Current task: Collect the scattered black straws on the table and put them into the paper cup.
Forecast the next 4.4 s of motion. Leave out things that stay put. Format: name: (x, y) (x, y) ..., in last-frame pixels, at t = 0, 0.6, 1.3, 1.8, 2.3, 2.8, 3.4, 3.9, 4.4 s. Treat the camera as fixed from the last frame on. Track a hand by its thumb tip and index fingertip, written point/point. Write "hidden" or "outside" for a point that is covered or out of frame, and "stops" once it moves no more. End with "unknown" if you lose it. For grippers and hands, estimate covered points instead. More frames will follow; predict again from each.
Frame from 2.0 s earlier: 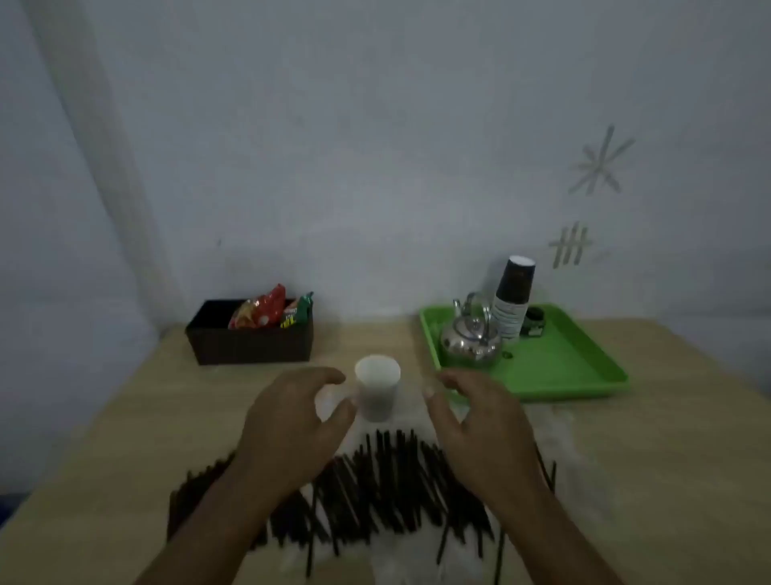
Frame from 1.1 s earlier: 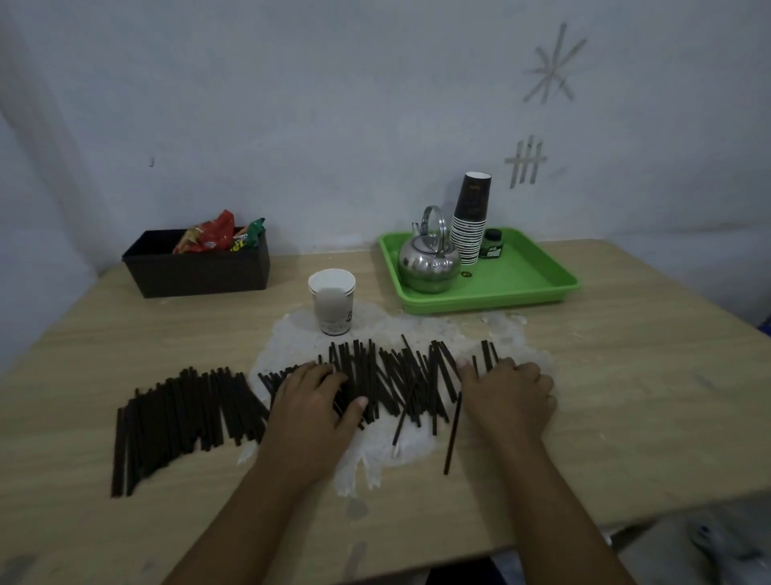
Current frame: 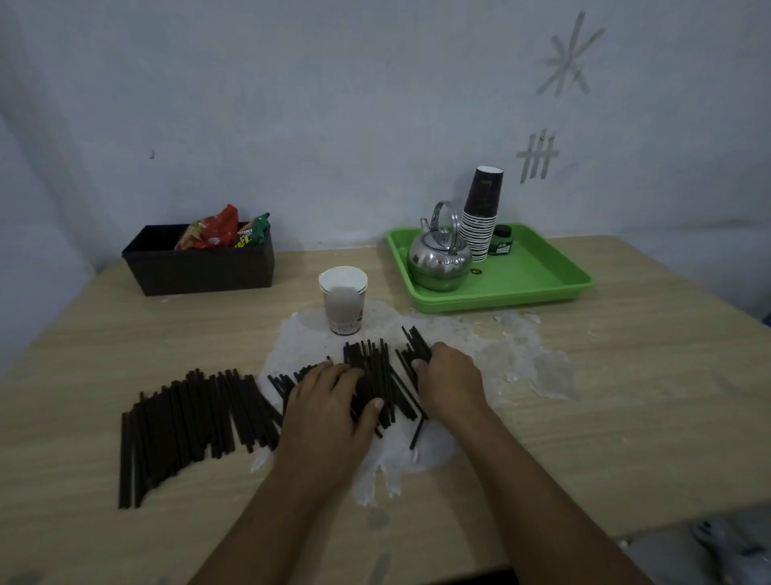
bunch of black straws: (417, 359) (517, 297) (479, 325) (433, 260) (366, 250) (358, 273) stops
bunch of black straws: hidden hidden hidden hidden hidden hidden (422, 382) (422, 382) (379, 368)
left hand: (376, 400)/(360, 373) (413, 372)/(403, 352) (412, 382)/(405, 362) (342, 320)/(333, 292) (329, 310)/(328, 280) (332, 308)/(328, 279) (372, 383)/(366, 367) (363, 393)/(362, 378) (331, 384)/(341, 376)
right hand: (418, 355)/(429, 360) (478, 285)/(516, 266) (445, 317)/(454, 323) (426, 232)/(414, 248) (363, 225)/(347, 243) (333, 249)/(364, 256) (462, 374)/(478, 380) (458, 373)/(454, 381) (367, 375)/(400, 368)

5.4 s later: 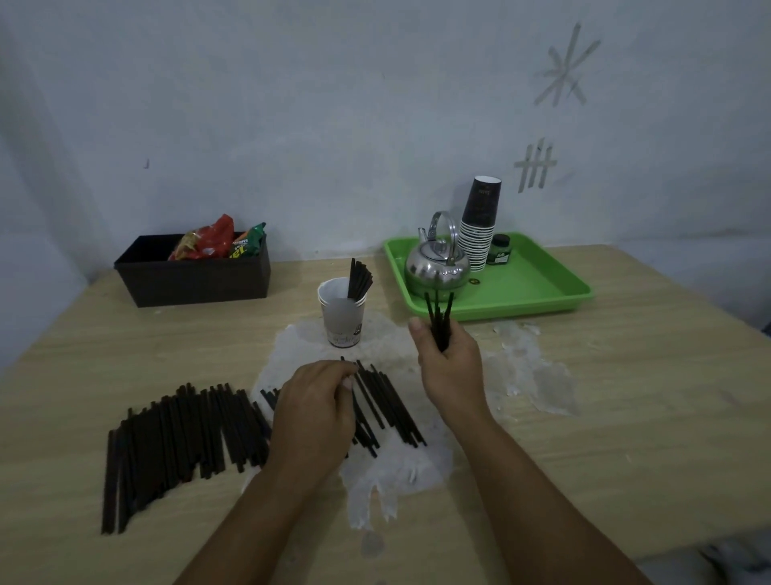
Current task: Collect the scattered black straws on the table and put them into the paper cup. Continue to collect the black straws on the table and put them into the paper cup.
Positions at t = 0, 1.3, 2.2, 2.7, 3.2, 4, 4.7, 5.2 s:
bunch of black straws: (441, 333) (426, 302) (388, 276) (367, 287) hidden hidden hidden hidden
bunch of black straws: hidden hidden hidden (382, 400) (357, 392) (352, 394) (373, 356) (428, 331)
left hand: (343, 382)/(356, 367) (357, 330)/(349, 295) (337, 327)/(336, 297) (328, 335)/(320, 304) (301, 401)/(307, 388) (301, 399)/(308, 384) (296, 396)/(310, 386) (305, 398)/(323, 379)
right hand: (412, 317)/(414, 333) (435, 256)/(414, 276) (381, 251)/(365, 261) (378, 277)/(387, 284) (331, 385)/(382, 377) (357, 395)/(363, 384) (373, 365)/(374, 349) (406, 315)/(409, 322)

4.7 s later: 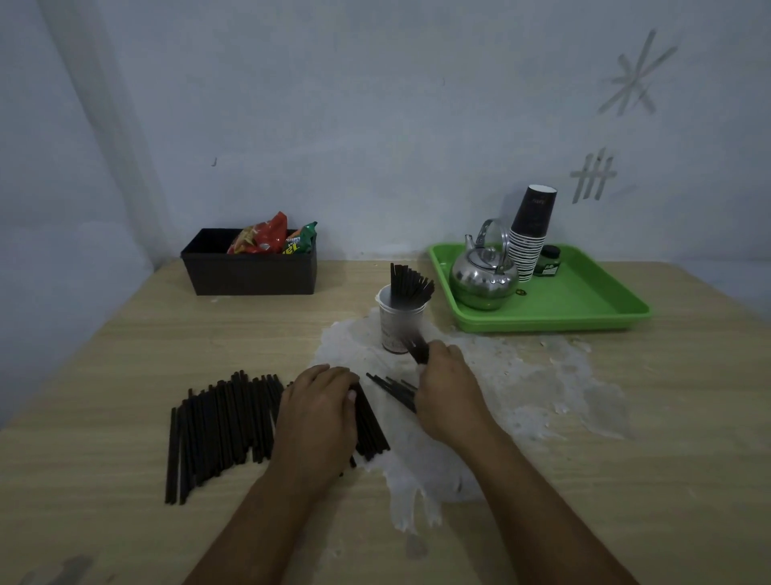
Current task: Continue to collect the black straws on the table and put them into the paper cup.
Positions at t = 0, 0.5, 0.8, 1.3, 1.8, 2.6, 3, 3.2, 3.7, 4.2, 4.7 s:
bunch of black straws: (424, 359) (486, 339) (486, 337) (477, 342) (503, 339) (457, 260) (429, 288) hidden hidden hidden hidden
bunch of black straws: hidden hidden hidden hidden hidden hidden hidden (427, 399) (406, 394) (368, 403) (380, 395)
left hand: (346, 392)/(358, 384) (353, 395)/(371, 378) (363, 392)/(374, 375) (375, 356)/(377, 329) (365, 342)/(393, 299) (372, 347)/(392, 300) (368, 348)/(391, 306) (366, 347)/(385, 304) (322, 392)/(333, 374) (312, 400)/(321, 386) (356, 412)/(354, 389)
right hand: (421, 369)/(421, 353) (462, 321)/(461, 329) (456, 320)/(469, 319) (447, 326)/(448, 339) (497, 305)/(483, 327) (455, 239)/(425, 245) (409, 275)/(416, 279) (430, 278)/(450, 280) (406, 385)/(430, 390) (355, 415)/(386, 398) (388, 403)/(396, 395)

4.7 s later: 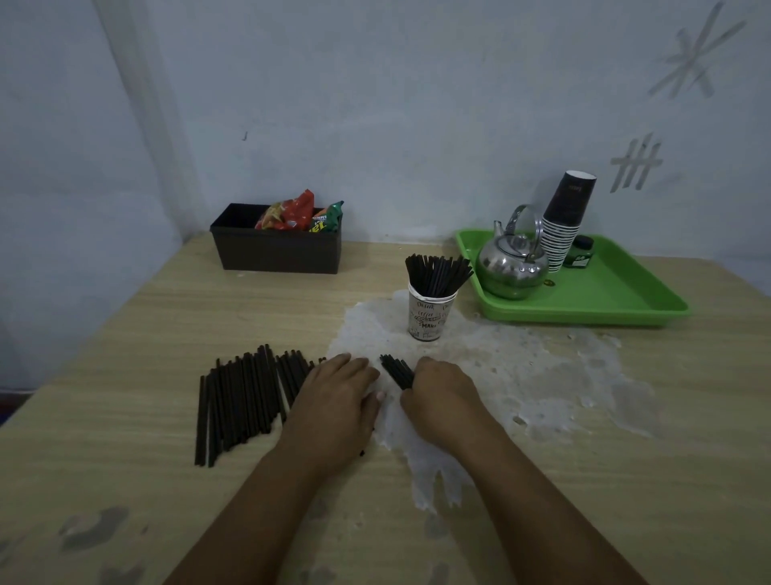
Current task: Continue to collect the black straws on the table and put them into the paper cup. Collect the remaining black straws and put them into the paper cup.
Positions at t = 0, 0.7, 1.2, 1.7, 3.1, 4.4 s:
bunch of black straws: (404, 376) (465, 327) (496, 336) (509, 333) (467, 264) hidden
bunch of black straws: hidden (427, 390) (427, 390) (427, 390) (427, 390) (419, 373)
left hand: (379, 391)/(377, 369) (389, 390)/(386, 375) (400, 384)/(396, 372) (414, 328)/(424, 286) (407, 327)/(423, 287) (366, 382)/(372, 377)
right hand: (410, 385)/(418, 378) (449, 322)/(444, 320) (471, 313)/(464, 337) (495, 311)/(479, 335) (446, 241)/(494, 231) (409, 370)/(419, 371)

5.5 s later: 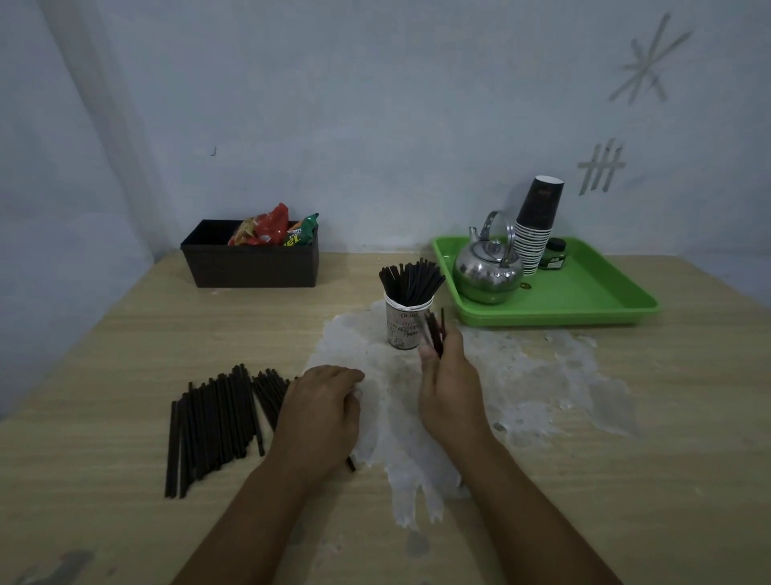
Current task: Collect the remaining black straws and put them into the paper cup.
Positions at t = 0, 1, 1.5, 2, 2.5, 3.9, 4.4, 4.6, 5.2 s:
bunch of black straws: (436, 340) (463, 266) (441, 274) hidden hidden hidden hidden hidden hidden
bunch of black straws: hidden hidden hidden hidden (315, 424) (311, 351) (385, 344) (380, 348) (389, 349)
left hand: (354, 390)/(362, 373) (377, 322)/(389, 288) (380, 331)/(391, 297) (379, 335)/(391, 294) (316, 358)/(322, 340) (231, 409)/(243, 392) (285, 382)/(297, 364) (305, 380)/(315, 361) (313, 376)/(322, 356)
right hand: (421, 344)/(426, 322) (486, 236)/(453, 247) (420, 267)/(438, 246) (438, 264)/(435, 248) (372, 321)/(362, 324) (314, 363)/(317, 367) (358, 333)/(361, 333) (355, 341)/(359, 350) (369, 326)/(373, 346)

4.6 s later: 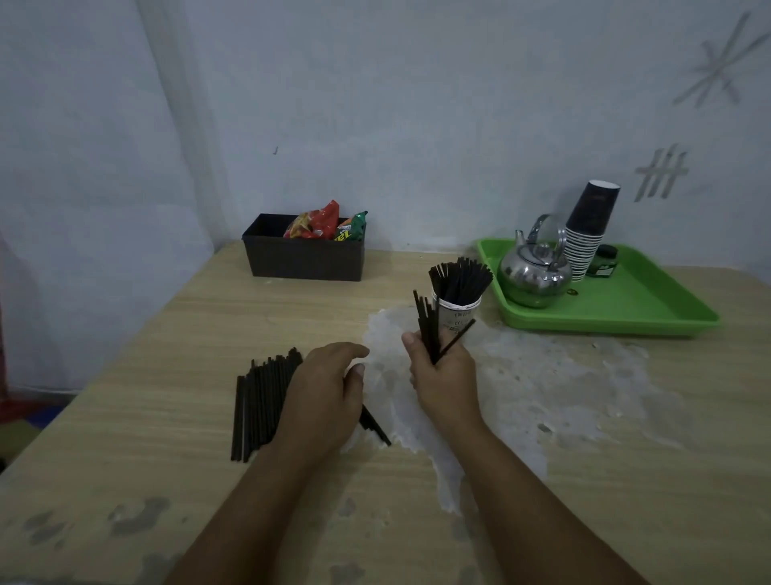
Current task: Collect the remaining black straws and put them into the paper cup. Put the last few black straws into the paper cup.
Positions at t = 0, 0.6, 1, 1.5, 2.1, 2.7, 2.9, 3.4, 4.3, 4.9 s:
bunch of black straws: (431, 340) (439, 342) (455, 337) (531, 281) (484, 277) hidden hidden hidden hidden hidden
bunch of black straws: hidden hidden hidden hidden hidden hidden hidden (329, 391) (310, 374) (379, 317)
left hand: (358, 365)/(367, 348) (366, 362)/(374, 344) (376, 354)/(384, 337) (426, 320)/(437, 284) (426, 326)/(441, 293) (428, 325)/(438, 289) (410, 334)/(412, 301) (266, 379)/(278, 364) (279, 401)/(283, 381) (300, 380)/(305, 359)
right hand: (407, 332)/(409, 340) (420, 318)/(423, 338) (429, 321)/(428, 332) (549, 244)/(513, 256) (463, 263)/(471, 267) (493, 261)/(504, 248) (479, 283)/(484, 271) (331, 372)/(355, 395) (326, 388)/(327, 384) (371, 332)/(367, 329)

